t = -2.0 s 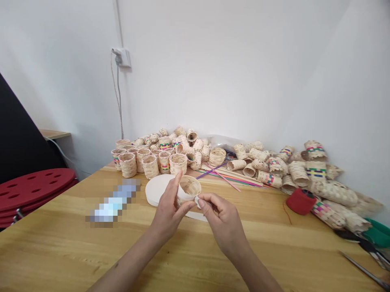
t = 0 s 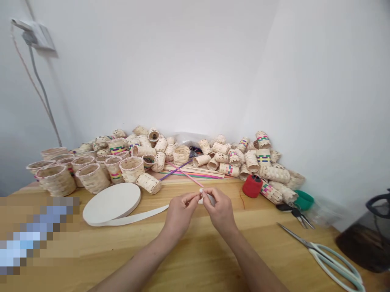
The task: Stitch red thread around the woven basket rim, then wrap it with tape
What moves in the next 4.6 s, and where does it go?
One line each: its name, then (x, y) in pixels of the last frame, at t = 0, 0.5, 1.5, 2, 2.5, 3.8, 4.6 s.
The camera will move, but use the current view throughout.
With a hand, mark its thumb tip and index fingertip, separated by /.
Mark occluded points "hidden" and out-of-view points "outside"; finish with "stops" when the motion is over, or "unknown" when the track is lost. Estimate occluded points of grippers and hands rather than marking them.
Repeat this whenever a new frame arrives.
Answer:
white tape strip: (200, 196) (185, 203) (178, 227) (180, 226) (182, 227) (179, 230) (184, 237)
white-handled scissors: (323, 255) (323, 255) (323, 255) (318, 255) (273, 284) (213, 267) (208, 273)
left hand: (200, 197)/(205, 194) (188, 197)/(189, 194) (179, 220)/(172, 228) (177, 216)/(170, 228) (177, 216)/(174, 225) (180, 219)/(181, 226) (186, 233)/(185, 237)
right hand: (204, 194)/(201, 197) (190, 208)/(180, 197) (203, 197)/(199, 187) (340, 266)/(322, 250) outside/(259, 254) (210, 273)/(200, 263) (212, 276)/(194, 264)

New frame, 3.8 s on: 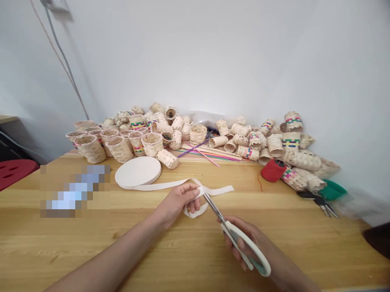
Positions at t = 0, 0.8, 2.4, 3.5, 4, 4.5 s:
small woven basket: (168, 159) (168, 159) (168, 159) (168, 159) (169, 159) (202, 169)
white tape strip: (200, 200) (205, 206) (201, 196) (216, 182) (220, 177) (216, 175)
white-handled scissors: (235, 234) (230, 237) (333, 219) stops
left hand: (202, 190)/(201, 197) (209, 202)/(206, 206) (205, 190)/(202, 196) (171, 188)/(175, 171) (179, 164)/(174, 158) (198, 176)/(195, 159)
right hand: (233, 237)/(219, 228) (236, 240)/(214, 228) (212, 197)/(207, 183) unknown

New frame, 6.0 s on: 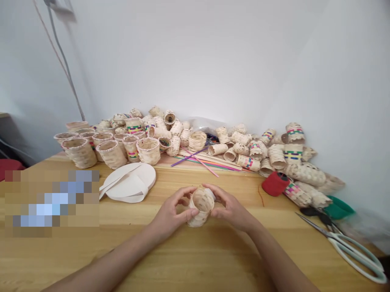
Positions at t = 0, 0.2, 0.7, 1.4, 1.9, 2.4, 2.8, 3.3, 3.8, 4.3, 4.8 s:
small woven basket: (201, 206) (201, 208) (200, 209) (204, 212) (205, 214) (205, 215) (201, 211) (198, 203) (199, 205) stops
left hand: (198, 210)/(196, 190) (199, 215)/(199, 191) (199, 215)/(200, 195) (200, 223)/(199, 195) (201, 224)/(199, 200) (201, 223)/(200, 201) (198, 217)/(195, 197) (197, 212)/(191, 191) (197, 210)/(196, 187) (200, 214)/(192, 196) (201, 216)/(196, 191)
right hand: (211, 214)/(202, 186) (209, 212)/(203, 190) (210, 212)/(203, 195) (211, 197)/(207, 203) (211, 198)/(213, 205) (211, 198)/(213, 205) (215, 190)/(205, 196) (201, 216)/(197, 191) (207, 209)/(199, 192) (206, 209)/(199, 188) (214, 192)/(210, 184)

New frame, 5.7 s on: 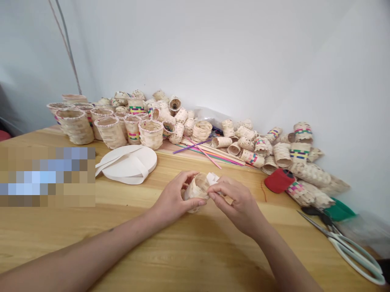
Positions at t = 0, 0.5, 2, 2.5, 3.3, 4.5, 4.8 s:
small woven basket: (197, 191) (198, 192) (201, 187) (198, 191) (197, 203) (200, 188) (200, 189)
white tape strip: (212, 178) (213, 177) (217, 190) (211, 196) (216, 199) stops
left hand: (205, 201)/(200, 175) (204, 198)/(198, 174) (199, 190)/(202, 172) (199, 184)/(204, 177) (196, 181)/(204, 180) (203, 186)/(200, 170) (202, 184)/(199, 169)
right hand: (212, 192)/(208, 197) (217, 189)/(209, 186) (217, 179)/(202, 177) (208, 186)/(199, 184) (205, 205)/(199, 177) (211, 181)/(207, 181) (211, 181)/(206, 181)

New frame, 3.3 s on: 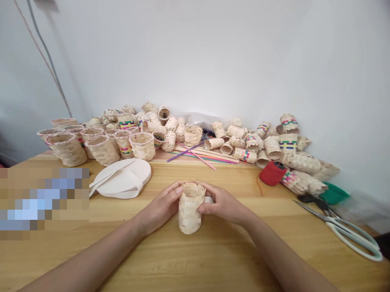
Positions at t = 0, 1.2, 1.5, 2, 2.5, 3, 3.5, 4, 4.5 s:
small woven basket: (191, 208) (193, 192) (193, 193) (186, 191) (191, 197) (199, 184) (198, 184) (190, 194) (198, 207)
white tape strip: (208, 200) (209, 199) (208, 199) (230, 174) hidden hidden hidden hidden (208, 179)
left hand: (186, 186)/(195, 184) (194, 190)/(192, 174) (194, 188)/(191, 174) (176, 174)/(180, 173) (188, 185)/(188, 173) (196, 197)/(195, 175) (195, 198)/(195, 177) (191, 192)/(184, 171) (188, 188)/(196, 181)
right hand: (198, 208)/(191, 181) (201, 184)/(199, 185) (202, 183)/(199, 184) (230, 170)/(225, 169) (196, 201)/(189, 190) (201, 192)/(196, 181) (200, 192)/(196, 180) (205, 188)/(201, 185) (209, 184)/(202, 178)

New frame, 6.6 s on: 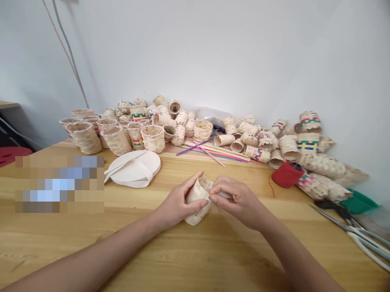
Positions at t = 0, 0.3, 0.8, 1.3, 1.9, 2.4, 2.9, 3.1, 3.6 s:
small woven basket: (197, 203) (198, 197) (199, 193) (196, 196) (196, 194) (201, 194) stops
white tape strip: (222, 195) (219, 194) (209, 181) (206, 187) (204, 186) (208, 179) (215, 194) (216, 194) (214, 187)
left hand: (207, 201)/(201, 172) (208, 200)/(201, 169) (210, 204)/(208, 176) (204, 188)/(203, 171) (201, 189)/(202, 171) (199, 182)/(200, 172) (202, 186)/(206, 174) (201, 186)/(206, 175) (205, 203)/(205, 174)
right hand: (211, 195)/(212, 202) (213, 194)/(210, 196) (207, 194)/(204, 191) (207, 195)/(205, 197) (206, 195)/(204, 198) (215, 194)/(206, 185) (210, 194)/(208, 198) (210, 195)/(209, 200) (218, 188)/(216, 194)

